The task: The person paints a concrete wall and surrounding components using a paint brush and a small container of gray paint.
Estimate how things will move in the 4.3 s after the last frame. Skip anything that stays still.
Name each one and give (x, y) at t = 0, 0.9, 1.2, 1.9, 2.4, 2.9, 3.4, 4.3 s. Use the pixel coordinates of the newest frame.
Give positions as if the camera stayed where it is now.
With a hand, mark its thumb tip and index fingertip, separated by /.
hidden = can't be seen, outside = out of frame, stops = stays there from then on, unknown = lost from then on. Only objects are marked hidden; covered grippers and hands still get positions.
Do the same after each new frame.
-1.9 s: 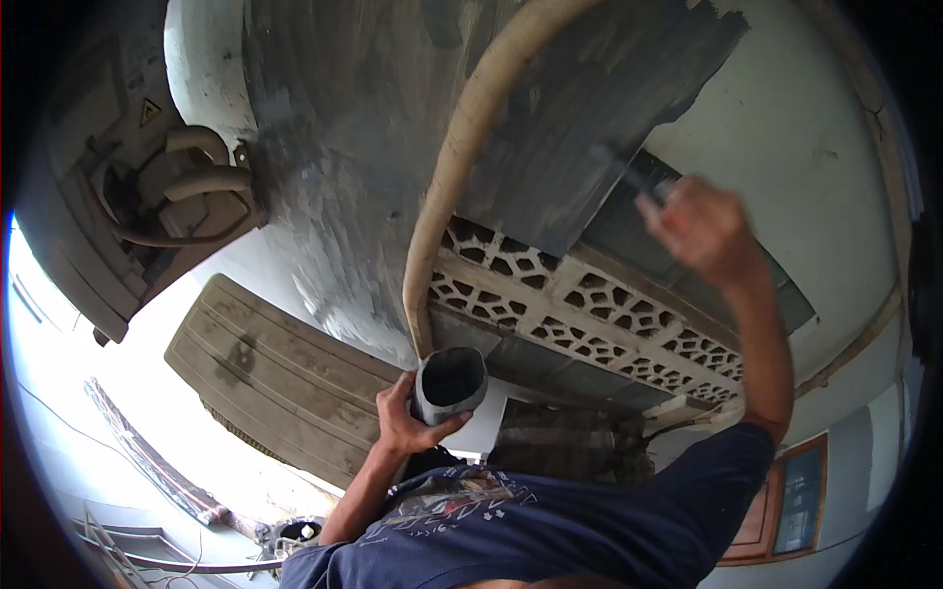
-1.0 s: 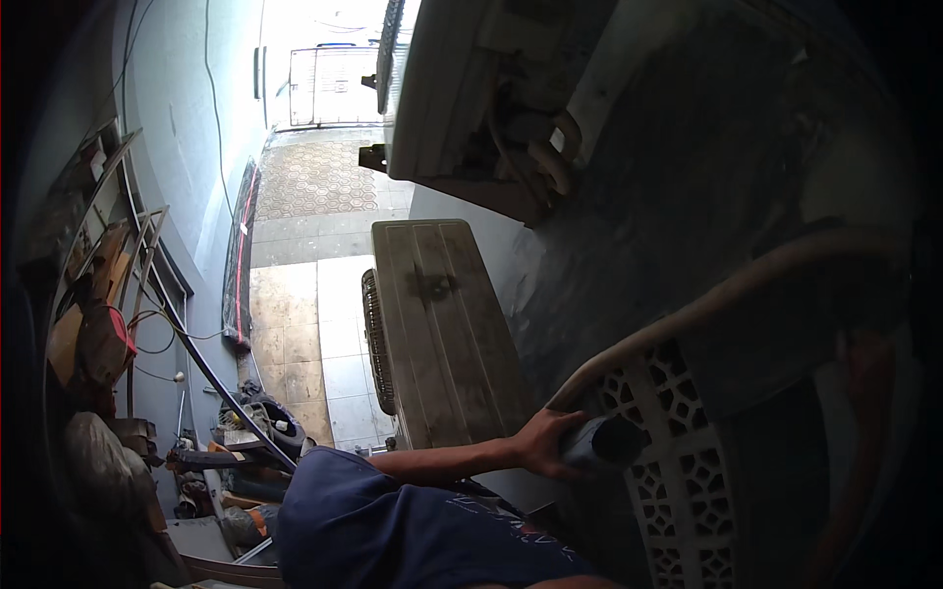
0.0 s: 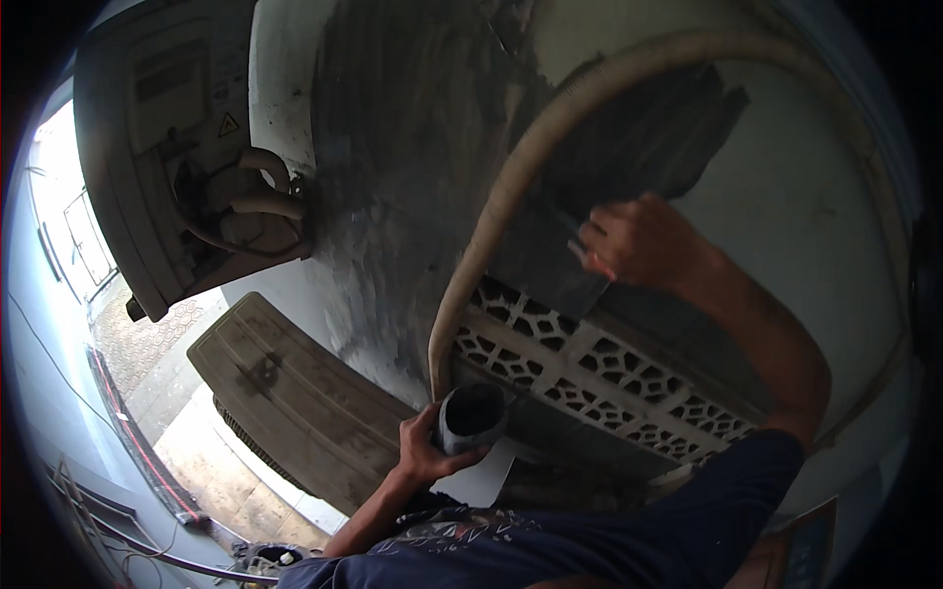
small gray paint container: (471, 420) (440, 406) (434, 405) (427, 395) (427, 396) (423, 399) stops
orange-handled paint brush: (578, 231) outside (526, 120) (577, 81) (584, 50) (511, 115) (483, 192) outside
left hand: (483, 449)/(459, 403) (454, 432)/(429, 391) (447, 432)/(424, 392) (440, 423)/(415, 383) (437, 422)/(413, 386) unknown
right hand: (583, 240)/(602, 230) outside (538, 105)/(560, 103) (578, 81)/(596, 61) (586, 61)/(603, 57) (499, 113)/(532, 114) (473, 193)/(506, 183) outside

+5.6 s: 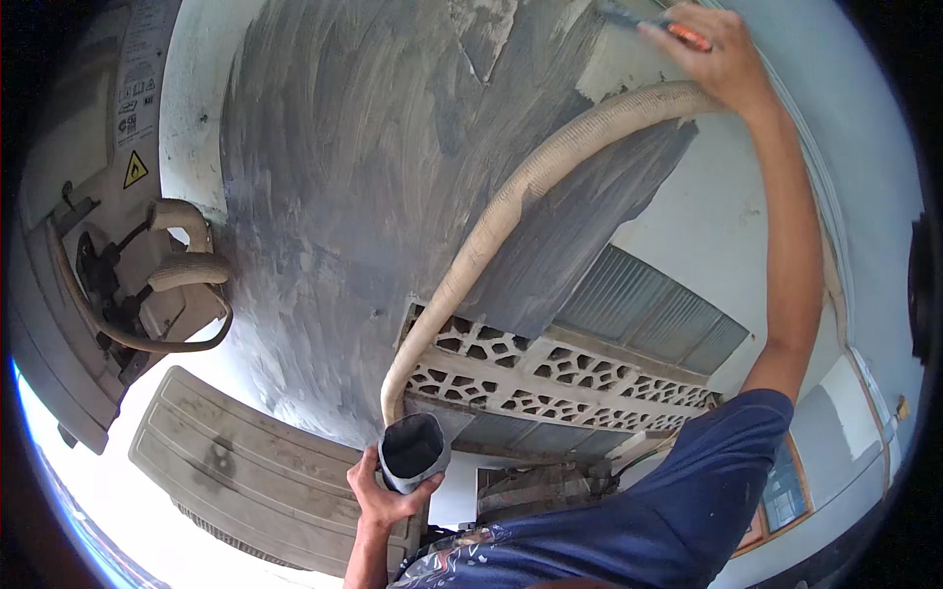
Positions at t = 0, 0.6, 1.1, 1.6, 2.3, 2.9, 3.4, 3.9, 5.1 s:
small gray paint container: (413, 454) (436, 453) (482, 475) (514, 467) (512, 453) (520, 453) (549, 430) (550, 434) (424, 491)
orange-handled paint brush: (657, 27) (660, 249) (633, 263) (699, 209) (583, 300) (693, 234) (768, 277) (688, 416) (561, 481)
left hand: (435, 476)/(395, 448) (462, 479)/(426, 442) (506, 495)/(469, 463) (533, 488)/(498, 457) (536, 474)/(496, 441) (543, 475)/(506, 442) (566, 455)/(540, 416) (561, 457)/(544, 420) (437, 507)/(412, 473)
right hand: (654, 30)/(687, 37) (664, 255)/(684, 259) (639, 283)/(645, 283) (681, 221)/(693, 224) (590, 319)/(596, 316) (683, 239)/(696, 242) (758, 279)/(764, 279) (689, 418)/(693, 428) (573, 478)/(566, 498)

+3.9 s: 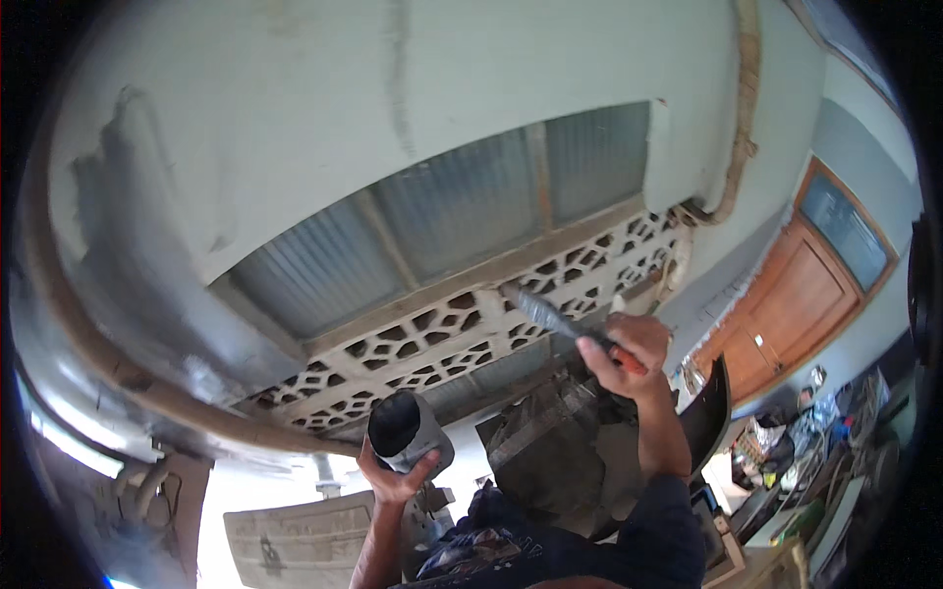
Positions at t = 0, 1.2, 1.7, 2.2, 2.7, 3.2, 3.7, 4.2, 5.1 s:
small gray paint container: (408, 434) (401, 499) (397, 494) (402, 489) (438, 473) (430, 460) (430, 438) (397, 405) (238, 256)
orange-handled paint brush: (578, 333) (523, 428) (517, 430) (486, 428) (430, 465) (430, 459) (424, 426) (409, 381) hidden
left hand: (431, 456)/(398, 420) (420, 506)/(382, 489) (419, 501)/(380, 483) (426, 495)/(384, 484) (453, 484)/(409, 466) (446, 470)/(401, 456) (454, 451)/(400, 435) (424, 426)/(373, 403) (242, 252)/(232, 265)
right hand: (579, 337)/(601, 346) (534, 420)/(539, 444) (528, 423)/(530, 441) (497, 418)/(506, 433) (424, 472)/(444, 461) (426, 471)/(445, 455) (421, 421)/(440, 415) (409, 370)/(439, 374) (107, 45)/outside

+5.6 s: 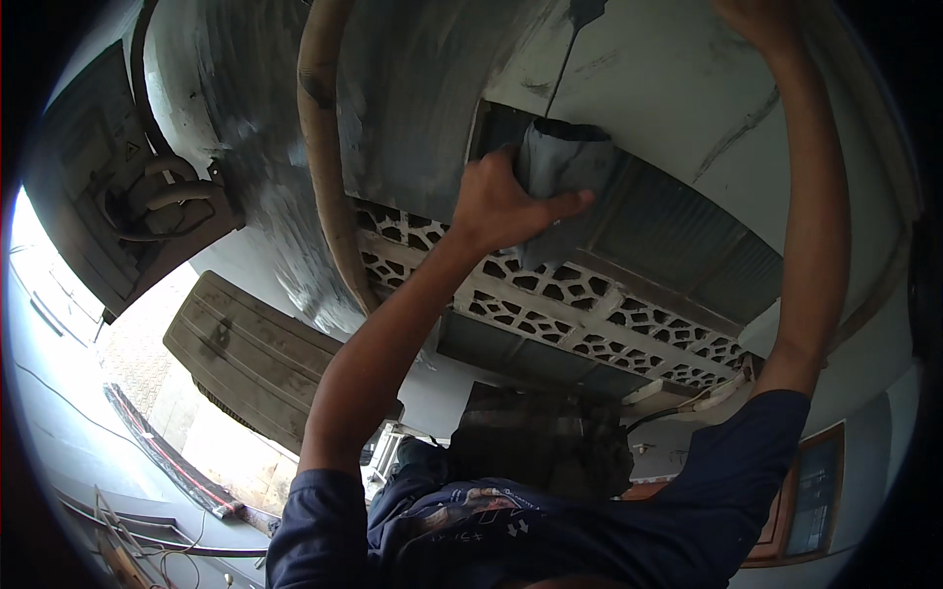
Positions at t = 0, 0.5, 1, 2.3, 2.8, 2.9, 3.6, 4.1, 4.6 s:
small gray paint container: (560, 183) (536, 187) (538, 180) (541, 179) (539, 177) (540, 175) stops
orange-handled paint brush: hidden hidden hidden outside (575, 102) (623, 6) outside outside (542, 60)
left hand: (585, 199)/(527, 174) (558, 207)/(508, 176) (557, 201)/(507, 166) stops
right hand: outside outside outside outside (591, 112)/(610, 103) (625, 27)/(652, 23) outside (550, 20)/(560, 6) (549, 76)/(560, 64)

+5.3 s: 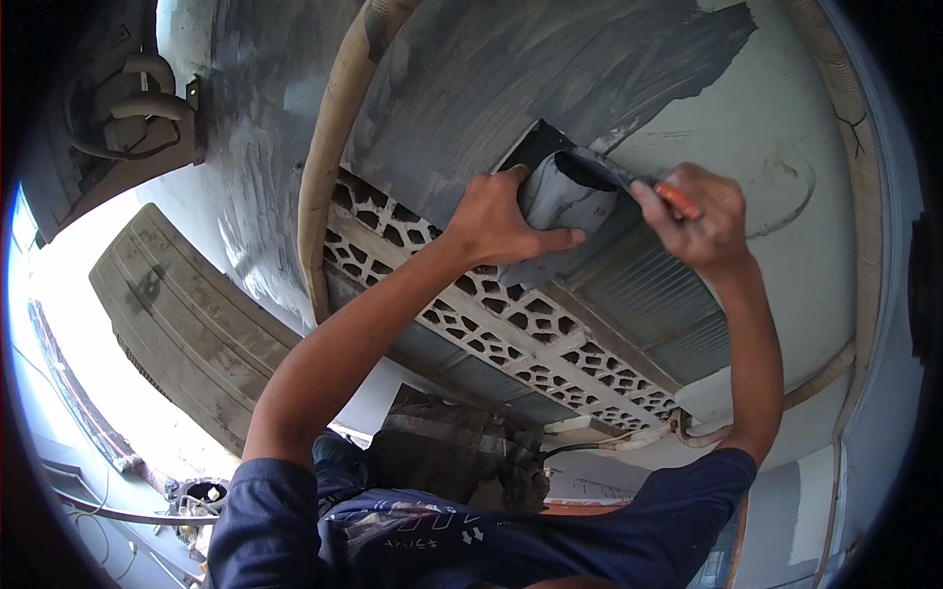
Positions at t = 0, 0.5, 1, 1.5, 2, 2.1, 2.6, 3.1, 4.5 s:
orange-handled paint brush: (637, 181) (645, 202) (676, 183) (634, 215) (768, 119) (693, 180) (737, 144) (783, 111) (657, 222)
left hand: (571, 240)/(521, 185) (573, 239)/(518, 183) (566, 237)/(522, 186) (578, 244)/(523, 190) (577, 244)/(533, 196) (579, 245)/(535, 196) (579, 246)/(538, 201) (576, 245)/(534, 197) (583, 251)/(535, 194)
right hand: (646, 189)/(664, 197) (669, 192)/(684, 206) (692, 188)/(709, 195) (643, 224)/(663, 224) (759, 133)/(760, 123) (697, 181)/(710, 184) (731, 156)/(728, 149) (792, 125)/(779, 103) (666, 231)/(683, 225)

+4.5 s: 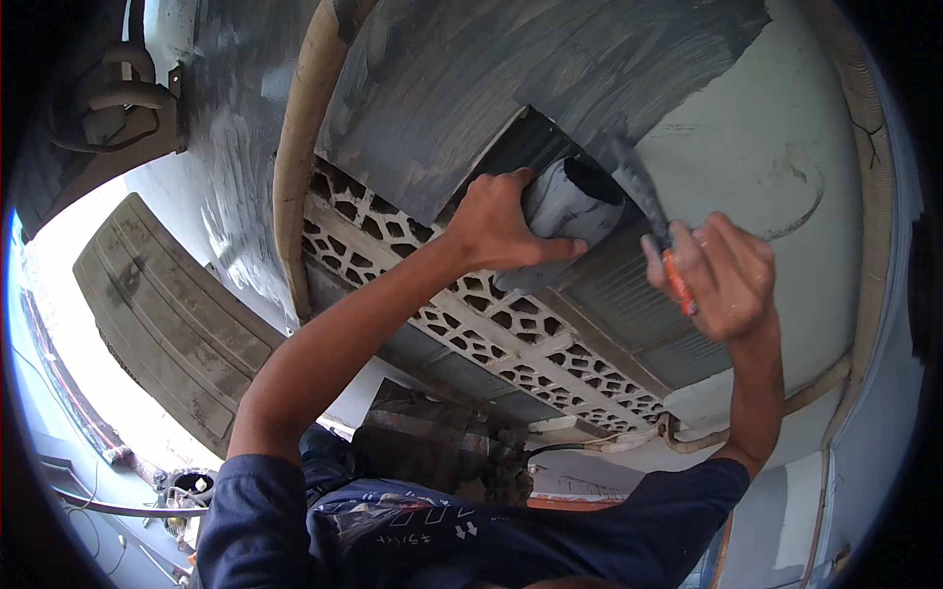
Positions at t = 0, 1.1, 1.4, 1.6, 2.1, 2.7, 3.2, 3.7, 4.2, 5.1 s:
small gray paint container: (567, 211) (559, 212) (554, 215) (566, 224) (564, 228) (557, 215) (544, 216) (545, 220) (462, 244) (300, 281)
orange-handled paint brush: (656, 224) (838, 92) (669, 231) (771, 164) (665, 219) (676, 182) (609, 244) (599, 220) (701, 224) (664, 209)
left hand: (572, 250)/(523, 187) (566, 251)/(518, 187) (557, 252)/(515, 194) (568, 258)/(528, 200) (571, 259)/(529, 204) (568, 245)/(514, 191) (557, 251)/(508, 196) (561, 256)/(508, 194) (458, 287)/(429, 220) (305, 312)/(283, 268)
right hand: (664, 234)/(685, 229) (839, 107)/(846, 115) (683, 254)/(699, 239) (774, 190)/(787, 188) (678, 234)/(701, 243) (680, 196)/(706, 203) (619, 264)/(641, 260) (613, 253)/(624, 240) (704, 252)/(729, 260) (660, 198)/(678, 236)

